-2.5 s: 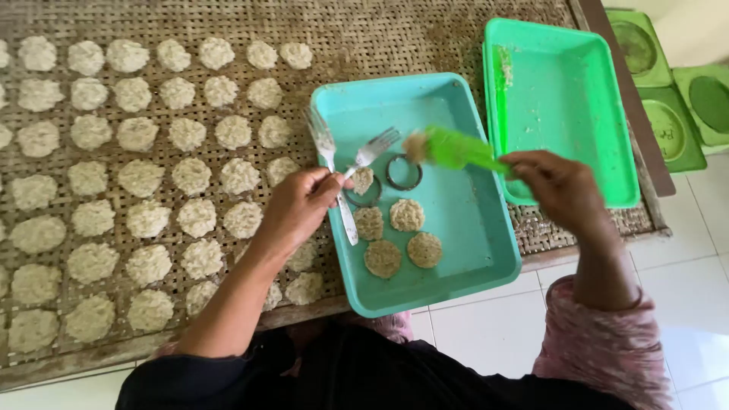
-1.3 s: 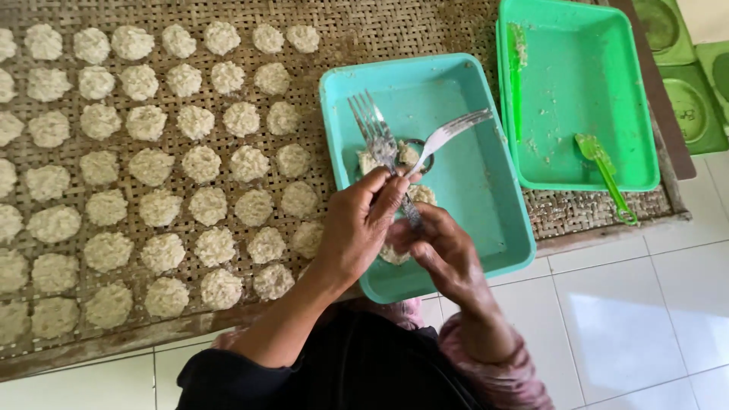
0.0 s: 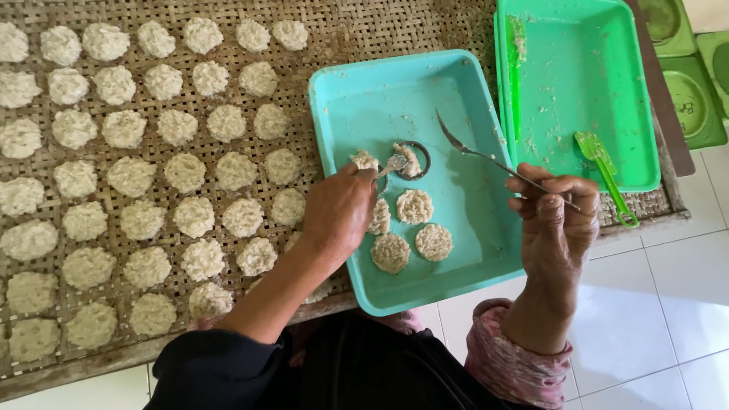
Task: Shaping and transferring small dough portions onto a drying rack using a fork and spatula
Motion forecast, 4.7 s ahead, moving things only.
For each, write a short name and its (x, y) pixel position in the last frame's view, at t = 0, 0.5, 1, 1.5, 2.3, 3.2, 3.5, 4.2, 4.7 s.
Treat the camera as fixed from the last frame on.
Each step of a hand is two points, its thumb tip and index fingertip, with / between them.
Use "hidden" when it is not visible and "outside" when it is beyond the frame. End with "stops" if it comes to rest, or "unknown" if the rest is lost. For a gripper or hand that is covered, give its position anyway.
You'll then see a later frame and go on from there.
large metal fork: (501, 166) (488, 182) (453, 166) (458, 162) (467, 153) (472, 158) (465, 167) (467, 168) (464, 157)
small metal fork: (382, 173) (386, 172) (382, 172) (368, 155) (365, 162) (383, 164) (383, 171) (385, 179) (361, 161)
left hand: (368, 185)/(368, 177) (373, 182)/(374, 180) (366, 191)/(365, 189) (358, 171)/(358, 163) (356, 181)/(356, 174) (371, 179)/(369, 177) (366, 187)/(365, 188) (366, 195)/(367, 192) (351, 180)/(350, 172)
right hand: (551, 202)/(555, 186) (476, 198)/(498, 197) (474, 171)/(470, 170) (470, 169)/(466, 169) (487, 160)/(474, 161) (488, 166)/(479, 165) (484, 176)/(477, 174) (489, 171)/(478, 168) (482, 160)/(477, 157)

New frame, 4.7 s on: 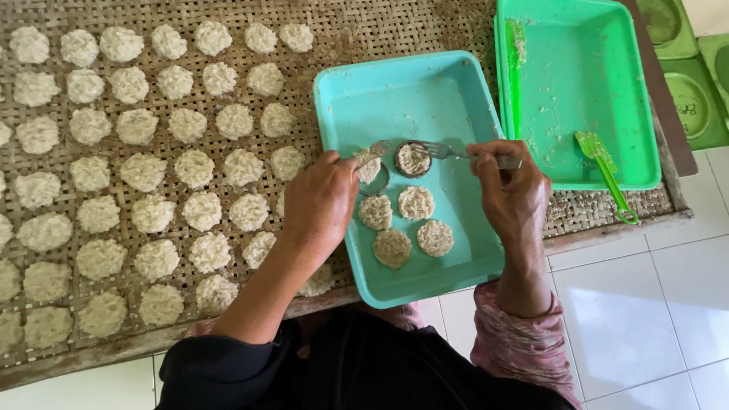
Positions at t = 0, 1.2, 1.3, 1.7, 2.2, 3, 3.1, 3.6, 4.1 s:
large metal fork: (465, 155) (466, 160) (460, 159) (463, 164) (440, 168) (420, 154) (426, 157) (437, 178) (432, 181)
small metal fork: (364, 159) (391, 175) (395, 172) (387, 168) (328, 181) (338, 177) (339, 176) (350, 199) (353, 197)
left hand: (354, 178)/(353, 170) (381, 185)/(379, 187) (381, 186)/(379, 186) (371, 181)/(372, 183) (316, 198)/(314, 191) (330, 198)/(327, 198) (330, 198)/(327, 195) (337, 223)/(336, 211) (339, 221)/(338, 209)
right hand: (482, 158)/(477, 156) (486, 153)/(474, 156) (476, 155)/(467, 157) (481, 163)/(471, 163) (445, 163)/(437, 161) (445, 151)/(434, 149) (454, 152)/(443, 148) (464, 176)/(454, 174) (455, 181)/(445, 181)

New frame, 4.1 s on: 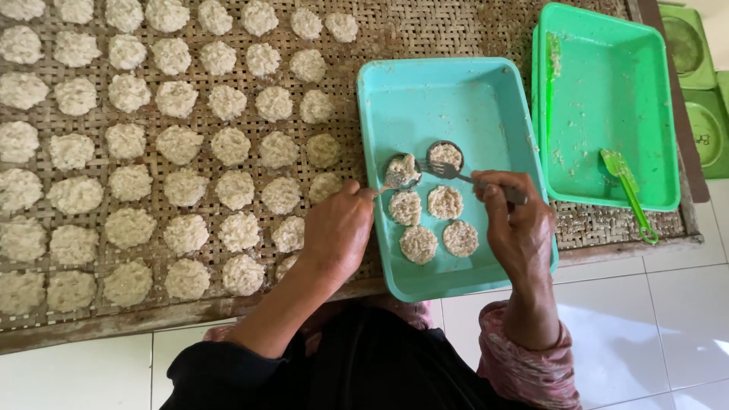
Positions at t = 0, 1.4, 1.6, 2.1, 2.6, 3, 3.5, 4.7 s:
large metal fork: (469, 180) (456, 173) (467, 171) (452, 179) (448, 175) (444, 179) (463, 178) (453, 166)
small metal fork: (382, 188) (382, 181) (382, 178) (362, 178) (356, 180) (361, 183) (380, 190) (371, 180)
left hand: (365, 210)/(364, 198) (367, 196)/(367, 188) (362, 201)/(365, 194) (345, 195)/(344, 185) (342, 199)/(340, 184) (347, 201)/(343, 190) (362, 206)/(363, 199) (356, 202)/(354, 192)
right hand: (493, 182)/(482, 181) (478, 176)/(469, 173) (485, 174)/(478, 172) (471, 182)/(461, 179) (464, 177)/(455, 172) (465, 178)/(454, 180) (490, 176)/(477, 175) (471, 169)/(459, 165)

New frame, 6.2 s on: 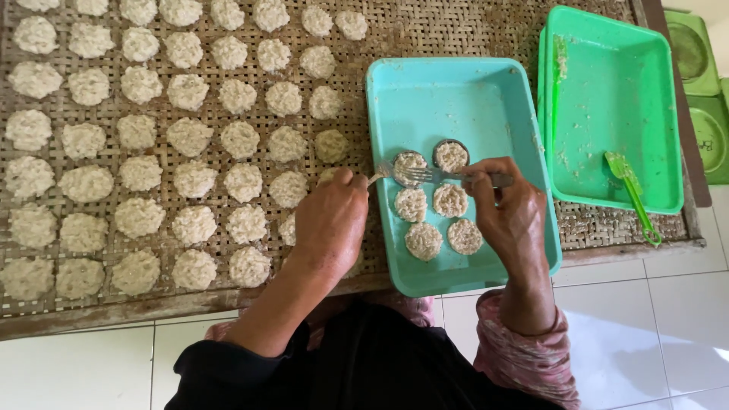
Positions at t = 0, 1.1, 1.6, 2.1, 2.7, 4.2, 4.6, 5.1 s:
large metal fork: (456, 177) (556, 146) (608, 200) (607, 202) (581, 197) (362, 247) (247, 247) (248, 250)
small metal fork: (374, 179) (447, 160) (660, 160) (643, 156) (603, 154) (579, 168) stops
left hand: (357, 198)/(354, 188) (426, 186)/(439, 154) (563, 225)/(585, 152) (491, 259)/(502, 217) (399, 330)/(411, 327) (376, 283)/(421, 271) (278, 269)/(321, 254) (278, 277)/(319, 266)
right hand: (479, 176)/(467, 175) (550, 187)/(542, 177) (600, 200)/(583, 186) (635, 189)/(619, 177) (637, 195)/(600, 173) (396, 326)/(385, 322) (395, 186)/(386, 132) (397, 184)/(383, 139)

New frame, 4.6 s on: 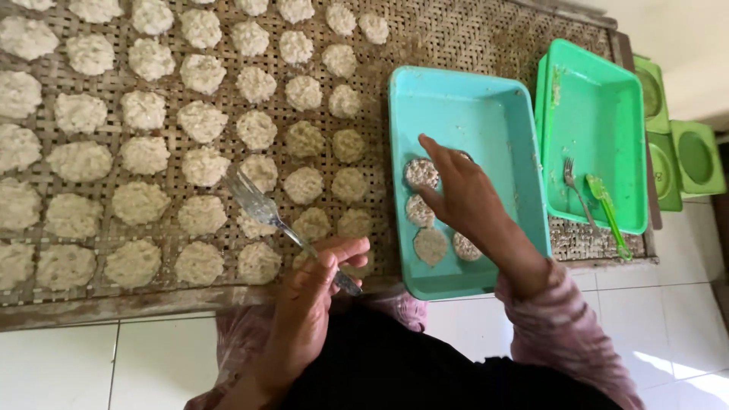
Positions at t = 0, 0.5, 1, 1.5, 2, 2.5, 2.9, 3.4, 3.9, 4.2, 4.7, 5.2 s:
large metal fork: (292, 233) (290, 237) (301, 238) (312, 237) (335, 241) (341, 246) (341, 243) (360, 246) (353, 248) (353, 249) (344, 251) (374, 248)
dark ring mold: (462, 159) (462, 159) (462, 159) (462, 159) (462, 159) (462, 159) (462, 159) (462, 159) (455, 171) (459, 170) (536, 168) (641, 205)
dark ring mold: (421, 174) (419, 180) (423, 179) (426, 179) (418, 177) (428, 185) (486, 150) (560, 192) stops
left hand: (327, 258)/(363, 248) (326, 267)/(361, 260) (335, 270)/(369, 262) (343, 269)/(376, 263) (363, 281)/(387, 279) (367, 284)/(389, 286) (366, 282)/(389, 280) (382, 283)/(399, 288) (374, 287)/(393, 289) (374, 286)/(394, 290) (363, 287)/(379, 293) (380, 286)/(387, 284)
right hand: (421, 191)/(424, 138) (412, 189)/(407, 145) (416, 196)/(414, 140) (420, 191)/(430, 138) (454, 161)/(429, 149) (433, 172)/(433, 166) (497, 143)/(497, 134) (603, 165)/(602, 155) (448, 187)/(448, 148) (449, 188)/(457, 148) (535, 168)/(532, 151) (618, 217)/(639, 205)

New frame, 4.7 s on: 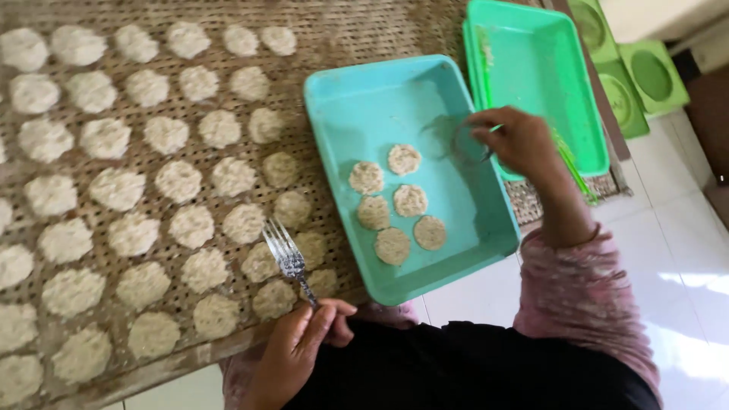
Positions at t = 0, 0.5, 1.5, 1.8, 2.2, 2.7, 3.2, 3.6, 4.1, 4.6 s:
green plastic spatula: (572, 166) (572, 166) (631, 148) (652, 139) (648, 149) (537, 207) (469, 166) (454, 160) (441, 154) (454, 151)
large metal fork: (301, 280) (335, 267) (344, 208) (356, 193) (380, 174) (348, 230) (343, 242) (339, 239) (333, 237) (334, 231)
dark ring mold: (473, 142) (578, 159) stops
light blue plastic tray: (410, 177) (410, 177) (427, 184) (442, 181) (460, 165) (453, 159) stops
green plastic tray: (535, 89) (535, 89) (535, 89) (556, 109) (562, 118) (568, 117) stops
small dough portion: (366, 177) (366, 177) (366, 177) (366, 177) (366, 177) (366, 177) (366, 177) (396, 158) (396, 161) (406, 158)
left hand: (328, 312)/(348, 312) (349, 303)/(358, 299) (350, 253)/(335, 219) (359, 244)/(344, 205) (377, 223)/(371, 187) (338, 288)/(337, 248) (330, 298)/(329, 258) (326, 294)/(323, 254) (313, 294)/(317, 255) (318, 285)/(318, 244)
right hand: (480, 138)/(472, 122) (583, 161)/(602, 142) (609, 172)/(608, 177) (614, 177)/(617, 168) (639, 177)/(640, 166) (574, 232)/(559, 213) (500, 181)/(491, 160) (487, 168)/(474, 154) (466, 165)/(454, 150) (485, 157)/(474, 144)

